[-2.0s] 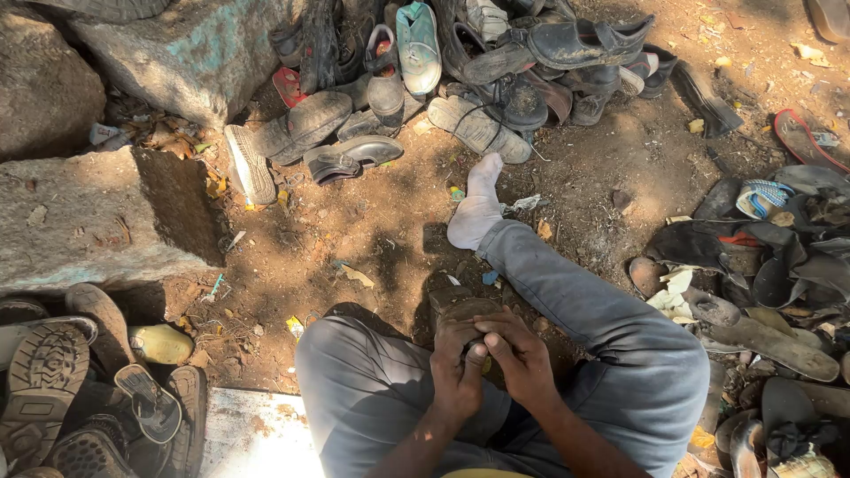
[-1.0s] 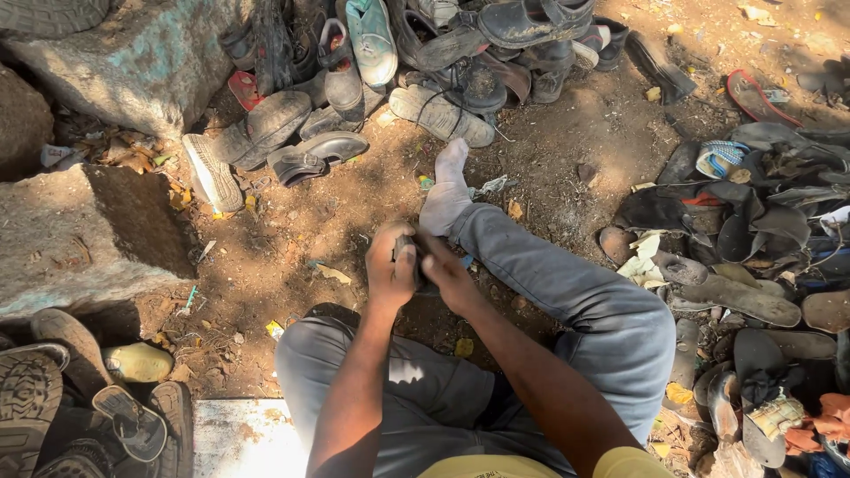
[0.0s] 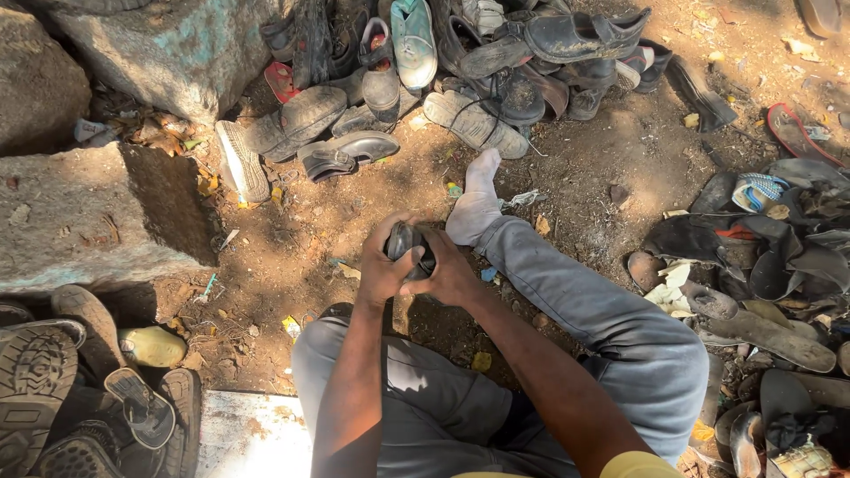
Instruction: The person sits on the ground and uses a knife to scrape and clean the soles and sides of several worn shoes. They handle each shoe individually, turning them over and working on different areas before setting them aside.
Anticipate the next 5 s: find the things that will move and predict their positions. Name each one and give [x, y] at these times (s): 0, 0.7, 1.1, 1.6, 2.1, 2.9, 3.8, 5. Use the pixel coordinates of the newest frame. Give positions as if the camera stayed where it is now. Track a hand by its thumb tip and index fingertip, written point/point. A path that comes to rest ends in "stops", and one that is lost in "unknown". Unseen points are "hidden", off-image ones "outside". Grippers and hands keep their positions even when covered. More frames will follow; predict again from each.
worn black leather shoe: [408, 252] [376, 248] [372, 247] [375, 239] [379, 244] [381, 235] [394, 237] [403, 239]
thin knife with dark handle: hidden hidden hidden [551, 218] [564, 186] [389, 277] [392, 272] [405, 264]
left hand: [423, 250]/[409, 215] [319, 220]/[327, 206] [308, 223]/[323, 205] [315, 218]/[331, 196] [319, 219]/[326, 205] [324, 215]/[341, 211] [360, 209]/[359, 208] [364, 210]/[362, 208]
right hand: [403, 293]/[419, 225] [498, 293]/[503, 280] [503, 335]/[512, 292] [548, 222]/[552, 229] [553, 197]/[575, 205] [408, 302]/[407, 280] [402, 297]/[406, 275] [411, 279]/[414, 259]

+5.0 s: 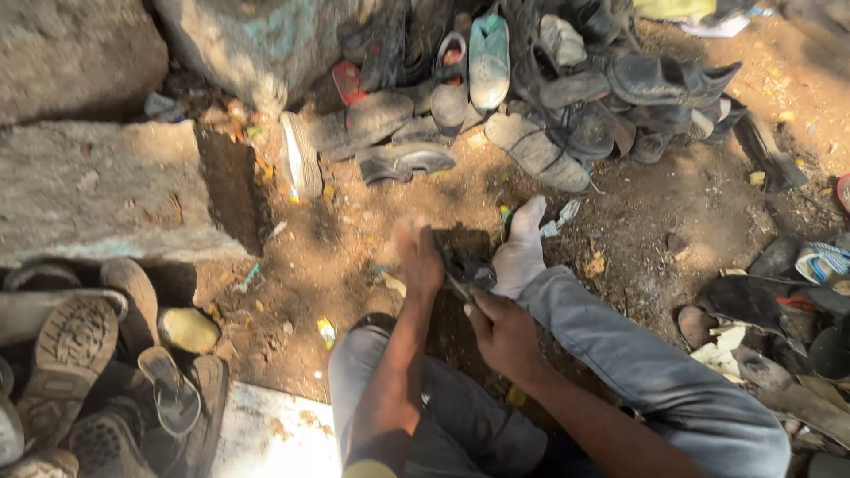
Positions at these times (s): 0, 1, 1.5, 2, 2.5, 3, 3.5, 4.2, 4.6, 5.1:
worn black leather shoe: [458, 263] [479, 261] [467, 254] [474, 257] [472, 282] [459, 268] [436, 264] [435, 261] [424, 279] [419, 289]
thin knife with dark handle: [461, 291] [523, 248] [523, 290] [512, 284] [506, 245] [502, 225] [500, 240] [476, 260] [503, 277] [500, 301]
left hand: [423, 229]/[420, 225] [477, 274]/[472, 231] [488, 269]/[448, 218] [490, 263]/[462, 222] [489, 243]/[483, 241] [473, 226]/[471, 228] [472, 227]/[464, 227] [465, 233]/[459, 222] [481, 249]/[475, 243] [480, 248]/[474, 246]
right hand: [466, 308]/[470, 287] [524, 263]/[520, 242] [537, 312]/[545, 293] [525, 308]/[528, 282] [526, 268]/[528, 269] [513, 214]/[518, 218] [503, 246]/[506, 244] [472, 279]/[483, 260] [507, 291]/[509, 276] [517, 332]/[518, 323]

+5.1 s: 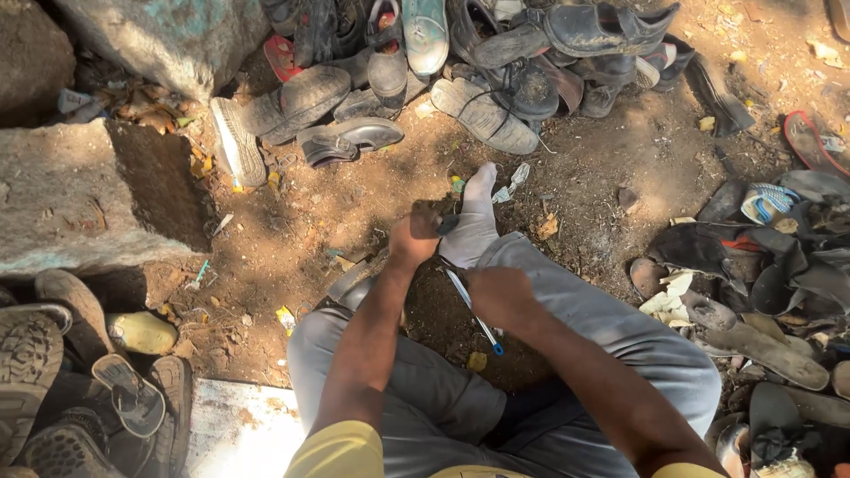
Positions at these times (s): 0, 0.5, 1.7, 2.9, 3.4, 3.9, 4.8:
worn black leather shoe: [382, 266] [390, 262] [415, 270] [414, 248] [384, 232] stops
thin knife with dark handle: [458, 271] [471, 253] [459, 238] [443, 272] [449, 301] [472, 299] [399, 277]
left hand: [439, 220]/[434, 219] [437, 223]/[439, 223] [429, 259]/[410, 207] [382, 234]/[389, 217] [331, 212]/[328, 202] [325, 211]/[330, 204] [348, 212]/[353, 200]
right hand: [476, 299]/[477, 290] [482, 272]/[481, 253] [468, 253]/[468, 240] [425, 248]/[426, 250] [441, 325]/[453, 308] [474, 322]/[482, 312] [411, 297]/[414, 283]

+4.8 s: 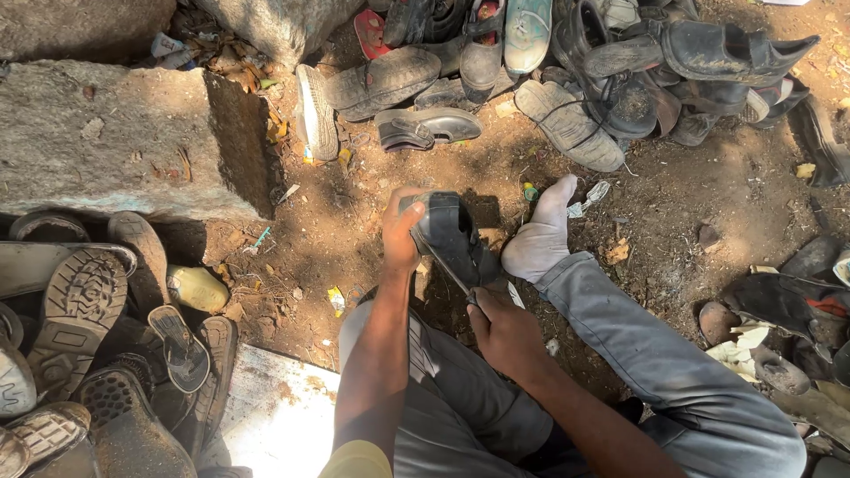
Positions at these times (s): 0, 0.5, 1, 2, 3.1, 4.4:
worn black leather shoe: [453, 239] [451, 240] [458, 223] [480, 238] [441, 232] [428, 213]
thin knife with dark handle: [461, 284] [447, 276] [465, 258] hidden [496, 242] [502, 200]
left hand: [418, 207]/[423, 195] [407, 200]/[405, 194] [432, 196]/[418, 188] [494, 254]/[482, 209] [470, 199]/[462, 198] [463, 180]/[458, 180]
right hand: [472, 307]/[475, 292] [448, 288]/[445, 282] [468, 274]/[472, 263] [518, 250]/[526, 253] [495, 240]/[503, 243] [509, 210]/[516, 211]

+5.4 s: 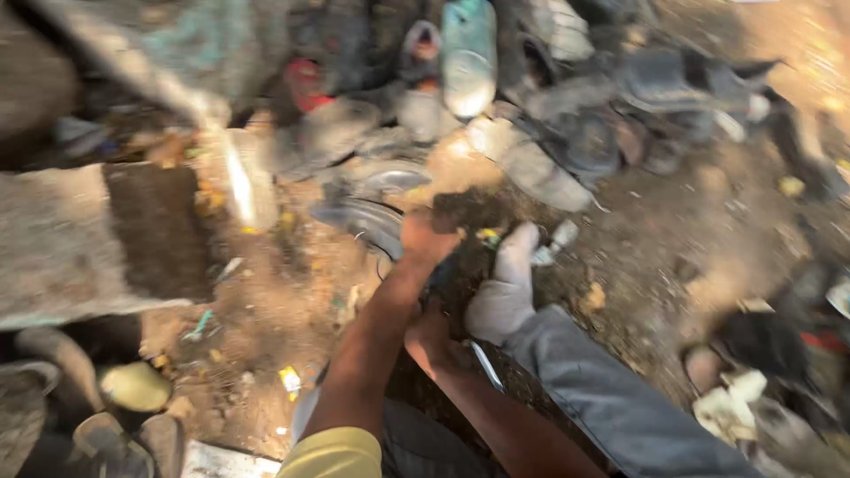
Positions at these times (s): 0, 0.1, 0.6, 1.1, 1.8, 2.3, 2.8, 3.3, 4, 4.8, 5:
worn black leather shoe: [382, 232] [376, 227] [381, 314] [379, 316] [377, 311] [376, 326] [374, 318] [374, 317] [374, 300] [380, 334] [404, 359]
thin knife with dark handle: [428, 295] [430, 287] [460, 310] [439, 324] [450, 327] [473, 310] [446, 304] [452, 323] [451, 322] [461, 335] [453, 353]
left hand: [458, 232]/[444, 233] [462, 236]/[441, 235] [443, 274]/[420, 269] [435, 259]/[413, 268] [415, 299]/[395, 296] [428, 321]/[414, 300] [429, 313]/[413, 297] [438, 295]/[420, 284] [456, 310]/[445, 291] [455, 313]/[436, 287] [445, 337]/[427, 319]
right hand: [411, 303]/[423, 305] [421, 301]/[430, 301] [463, 321]/[481, 319] [437, 338]/[451, 343] [458, 348]/[468, 349] [490, 323]/[481, 304] [457, 320]/[471, 309] [448, 329]/[467, 319] [444, 329]/[462, 325] [457, 345]/[470, 331] [453, 363]/[471, 349]

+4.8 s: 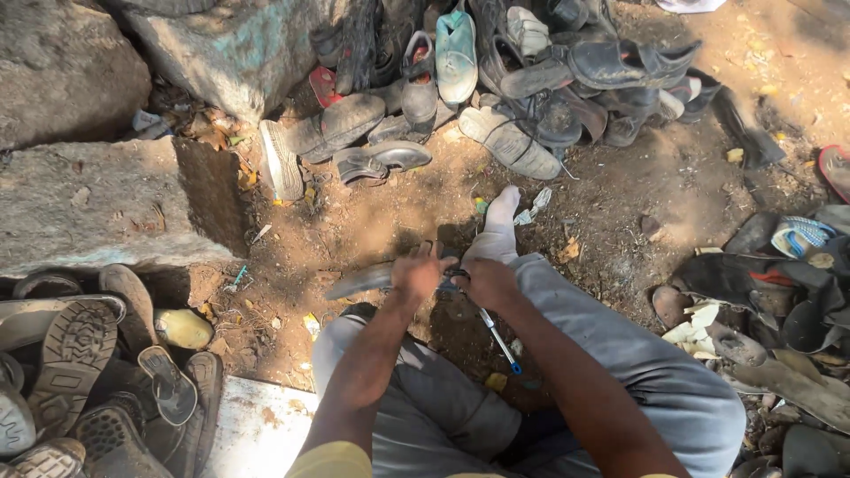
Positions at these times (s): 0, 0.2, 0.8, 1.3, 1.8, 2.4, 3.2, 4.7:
worn black leather shoe: [389, 278] [410, 283] [371, 275] [359, 275] [368, 256] [445, 286] [449, 319] [441, 292]
left hand: [452, 258]/[436, 238] [443, 264]/[428, 250] [344, 230]/[346, 220] [307, 192]/[324, 199] [342, 179]/[359, 197] [394, 196]/[421, 201] [438, 227]/[436, 229] [436, 219]/[430, 232]
right hand: [454, 279]/[465, 271] [449, 276]/[464, 268] [320, 209]/[316, 205] [302, 214]/[302, 212] [341, 194]/[337, 188] [408, 188]/[398, 177] [435, 238]/[430, 236] [445, 315]/[436, 315]

